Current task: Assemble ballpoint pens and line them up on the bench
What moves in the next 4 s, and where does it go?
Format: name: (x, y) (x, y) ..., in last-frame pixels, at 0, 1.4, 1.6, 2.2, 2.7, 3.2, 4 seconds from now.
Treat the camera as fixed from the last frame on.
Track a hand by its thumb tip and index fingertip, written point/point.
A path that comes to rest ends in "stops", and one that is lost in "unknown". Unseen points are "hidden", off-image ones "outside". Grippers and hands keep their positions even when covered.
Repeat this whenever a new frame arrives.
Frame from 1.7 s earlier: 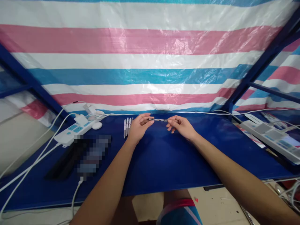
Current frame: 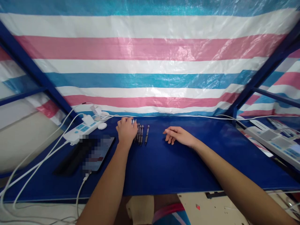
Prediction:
white pen barrel: hidden (158, 128) (160, 130) (159, 128) (160, 126) (159, 127) (150, 121)
left hand: (136, 122)/(134, 119) (160, 129)/(158, 126) (161, 132)/(160, 130) (159, 129)/(162, 127) (160, 128)/(161, 126) (160, 128)/(161, 126) (151, 119)/(151, 114)
right hand: (165, 130)/(164, 135) (166, 127)/(165, 129) (167, 126)/(167, 128) (167, 129)/(167, 129) (169, 127)/(169, 124) (169, 128)/(169, 127) (176, 122)/(179, 122)

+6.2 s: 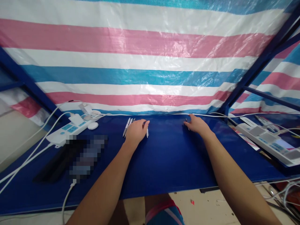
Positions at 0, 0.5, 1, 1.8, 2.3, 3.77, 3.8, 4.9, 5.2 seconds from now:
white pen barrel: (129, 126) (129, 126) (127, 122) (136, 114) (145, 119) (154, 123) (154, 123) (163, 117) (169, 114)
gray pen grip with refill: hidden hidden hidden hidden (159, 123) (164, 125) (164, 125) (162, 130) (161, 134)
left hand: (148, 122)/(147, 123) (143, 128)/(140, 128) (127, 124)/(126, 120) (138, 117)/(134, 109) (151, 122)/(150, 117) (156, 128)/(154, 124) (156, 128)/(154, 124) (156, 125)/(156, 121) (157, 124)/(157, 118)
right hand: (185, 123)/(188, 117) (175, 120)/(176, 118) (172, 122)/(173, 120) (168, 125)/(167, 121) (166, 120)/(159, 123) (165, 123)/(164, 126) (165, 123)/(164, 126) (161, 134)/(164, 128) (160, 130)/(156, 134)

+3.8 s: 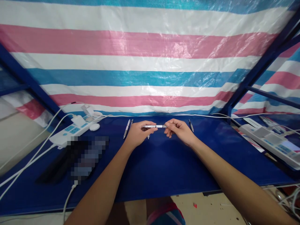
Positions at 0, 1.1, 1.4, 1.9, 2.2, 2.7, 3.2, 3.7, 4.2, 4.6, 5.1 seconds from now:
white pen barrel: (153, 126) (154, 122) (155, 121) (153, 123) (152, 123) (155, 121) (151, 120) (142, 120) (139, 120) (150, 126) (151, 126)
gray pen grip with refill: (165, 126) (164, 131) (163, 135) hidden hidden hidden (160, 132) (159, 128) (160, 124) stops
left hand: (157, 129)/(155, 125) (157, 126)/(157, 122) (158, 126)/(158, 119) (159, 129)/(155, 126) (159, 128)/(156, 123) (159, 129)/(159, 122) (159, 126)/(156, 125) (151, 119)/(151, 120) (149, 119)/(148, 116) (155, 123)/(155, 119) (154, 124)/(153, 118)
right hand: (166, 124)/(166, 127) (162, 135)/(165, 130) (161, 131)/(157, 135) (158, 138)/(161, 134) (159, 136)/(159, 134) (160, 134)/(158, 133) (158, 136)/(158, 135) (160, 133)/(159, 132) (162, 130)/(160, 129) stops

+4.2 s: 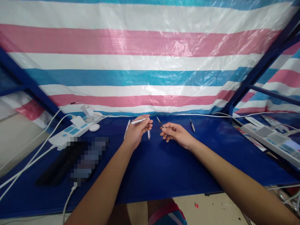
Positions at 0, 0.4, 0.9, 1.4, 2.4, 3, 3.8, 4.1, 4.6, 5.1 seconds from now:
white pen barrel: (140, 121) (151, 126) (152, 127) (151, 128) (147, 130) (146, 132) (146, 132) (146, 132) (146, 132) hidden
white pen barrel: (127, 129) (127, 129) (127, 129) (127, 129) (127, 129) (127, 127) (127, 124) (124, 125) (138, 123) (148, 123)
gray pen grip with refill: (161, 124) (161, 124) (161, 125) (161, 125) (185, 122) (189, 122) hidden hidden (190, 125) (190, 125)
left hand: (150, 119)/(149, 116) (155, 123)/(156, 119) (155, 124)/(154, 118) (153, 128)/(155, 125) (150, 129)/(148, 124) (139, 123)/(136, 119) (127, 126)/(126, 123) (127, 130)/(124, 123) (138, 122)/(135, 117) (156, 123)/(155, 124)
right hand: (163, 130)/(161, 130) (164, 129)/(163, 130) (163, 130)/(162, 130) (162, 130)/(161, 132) (184, 126)/(187, 120) (188, 124)/(193, 122) (182, 122)/(185, 120) (177, 123)/(179, 122) (167, 128)/(167, 127) (164, 127)/(161, 130)

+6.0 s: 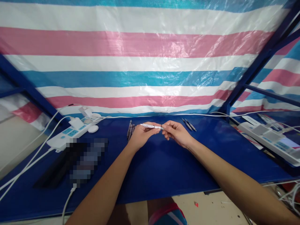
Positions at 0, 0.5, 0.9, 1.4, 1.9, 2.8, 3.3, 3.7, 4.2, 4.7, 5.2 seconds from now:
white pen barrel: (151, 126) (149, 124) (149, 124) (147, 123) (148, 122) (141, 119) (153, 125) (146, 128) (149, 134) stops
gray pen grip with refill: (164, 128) (162, 126) (162, 126) (162, 126) (163, 128) (159, 126) (160, 124) (161, 123) (161, 124) (181, 120) (182, 121)
left hand: (160, 130)/(159, 126) (159, 126)/(158, 123) (159, 127)/(158, 124) (157, 126)/(156, 123) (157, 126)/(156, 122) (148, 118)/(149, 118) (152, 124)/(153, 128) (148, 123)/(147, 119) (151, 125)/(153, 125) (147, 125)/(146, 123) (129, 125)/(129, 124)
right hand: (163, 126)/(164, 130) (166, 123)/(164, 128) (164, 124)/(163, 127) (163, 131)/(164, 124) (164, 124)/(162, 127) (161, 132)/(161, 128) (161, 131)/(161, 128) (161, 130)/(161, 128) (161, 131)/(161, 128) (178, 123)/(180, 115) (177, 123)/(179, 116)

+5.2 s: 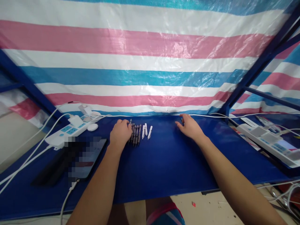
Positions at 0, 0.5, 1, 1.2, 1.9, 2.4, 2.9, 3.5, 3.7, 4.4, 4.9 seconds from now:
gray ballpoint pen: (131, 124) (128, 125) (136, 114) (142, 116) (155, 123) (156, 125) (156, 125) (157, 125) (157, 125) (156, 125) (154, 121)
left hand: (129, 124)/(129, 123) (130, 128)/(126, 124) (135, 116)/(135, 114) (145, 120)/(143, 113) (158, 127)/(157, 123) (159, 127)/(159, 125) (160, 128)/(159, 124) (160, 129)/(160, 125) (160, 129)/(160, 125) (161, 128)/(160, 125) (155, 122)/(155, 120)
right hand: (177, 123)/(179, 117) (167, 129)/(167, 123) (164, 131)/(164, 126) (162, 130)/(161, 124) (166, 124)/(165, 125) (163, 129)/(163, 126) (166, 124)/(163, 125) (164, 126)/(161, 126) (163, 129)/(162, 127) (164, 129)/(163, 127) (163, 130)/(160, 126)

